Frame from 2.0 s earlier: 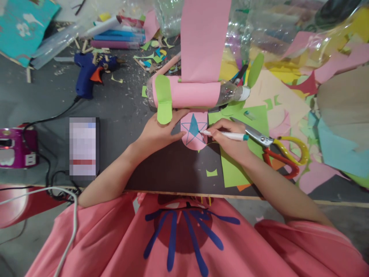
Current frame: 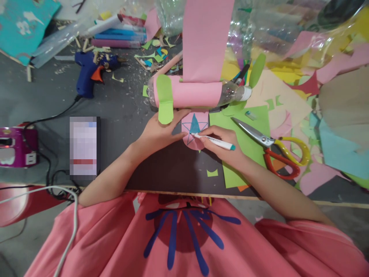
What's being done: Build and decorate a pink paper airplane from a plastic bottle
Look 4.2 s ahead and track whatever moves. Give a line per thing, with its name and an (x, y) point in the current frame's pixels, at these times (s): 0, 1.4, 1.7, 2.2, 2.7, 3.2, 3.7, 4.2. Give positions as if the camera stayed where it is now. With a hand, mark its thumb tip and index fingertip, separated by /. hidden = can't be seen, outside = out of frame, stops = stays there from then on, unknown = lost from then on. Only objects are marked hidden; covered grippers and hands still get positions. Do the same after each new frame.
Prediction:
right hand: (199, 139)/(197, 141) (199, 138)/(199, 140) (199, 141)/(198, 144) (199, 144)/(197, 147) (201, 138)/(200, 142) (199, 144)/(197, 149) (201, 137)/(202, 141) (200, 143)/(198, 148)

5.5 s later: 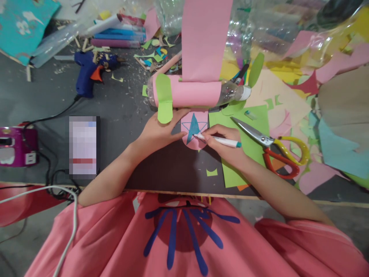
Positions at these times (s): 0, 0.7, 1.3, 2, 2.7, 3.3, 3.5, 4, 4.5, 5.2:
white marker with teal end: (218, 140) (219, 139) (217, 142) (218, 142) (224, 132) stops
right hand: (202, 136)/(201, 142) (203, 136)/(202, 142) (201, 139)/(202, 145) (201, 140)/(202, 146) (204, 130)/(207, 134) (203, 132)/(207, 138) stops

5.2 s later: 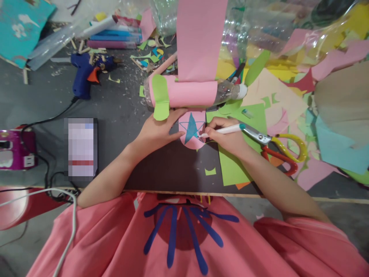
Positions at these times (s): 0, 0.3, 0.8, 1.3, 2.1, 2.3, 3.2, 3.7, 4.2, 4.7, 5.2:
right hand: (203, 131)/(208, 138) (211, 120)/(210, 131) (202, 126)/(211, 135) (203, 128)/(210, 137) (204, 125)/(212, 134) (203, 126)/(212, 136) (205, 125)/(213, 134) (206, 131)/(214, 138) (203, 126)/(210, 134) (207, 127)/(220, 136) (207, 131)/(219, 139)

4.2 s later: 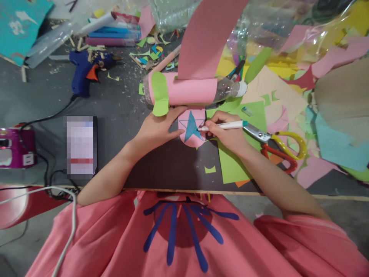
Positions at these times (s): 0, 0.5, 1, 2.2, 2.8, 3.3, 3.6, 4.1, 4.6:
white marker with teal end: (223, 126) (226, 127) (224, 128) (225, 118) stops
right hand: (203, 123)/(210, 132) (207, 124)/(220, 134) (206, 128)/(218, 137) (205, 116)/(208, 117) (202, 116)/(209, 121) (202, 120)/(210, 125) (203, 120)/(212, 125) (203, 116)/(209, 121) (205, 122)/(212, 126)

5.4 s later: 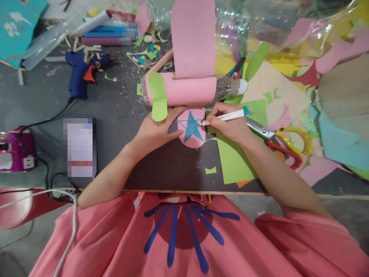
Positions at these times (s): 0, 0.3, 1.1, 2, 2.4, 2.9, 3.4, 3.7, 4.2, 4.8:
right hand: (203, 119)/(211, 123) (204, 120)/(211, 124) (204, 116)/(211, 121) (205, 113)/(212, 120) (206, 116)/(211, 122) (210, 115)/(214, 121) (209, 117)/(213, 122) (208, 119)/(214, 123) (207, 110)/(214, 120) (208, 115)/(215, 122)

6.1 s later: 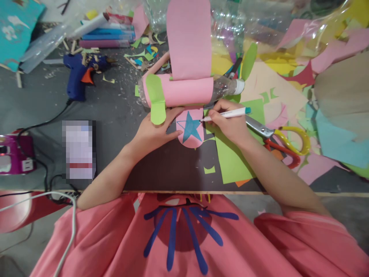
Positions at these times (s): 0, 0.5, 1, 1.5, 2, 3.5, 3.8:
white marker with teal end: (226, 115) (227, 114) (227, 114) (228, 114) (229, 114) (202, 124) (202, 124)
right hand: (208, 112)/(215, 121) (209, 112)/(216, 120) (209, 112)/(216, 119) (208, 110)/(217, 119) (209, 110)/(217, 120) (187, 125)/(187, 125) (189, 124)/(187, 124)

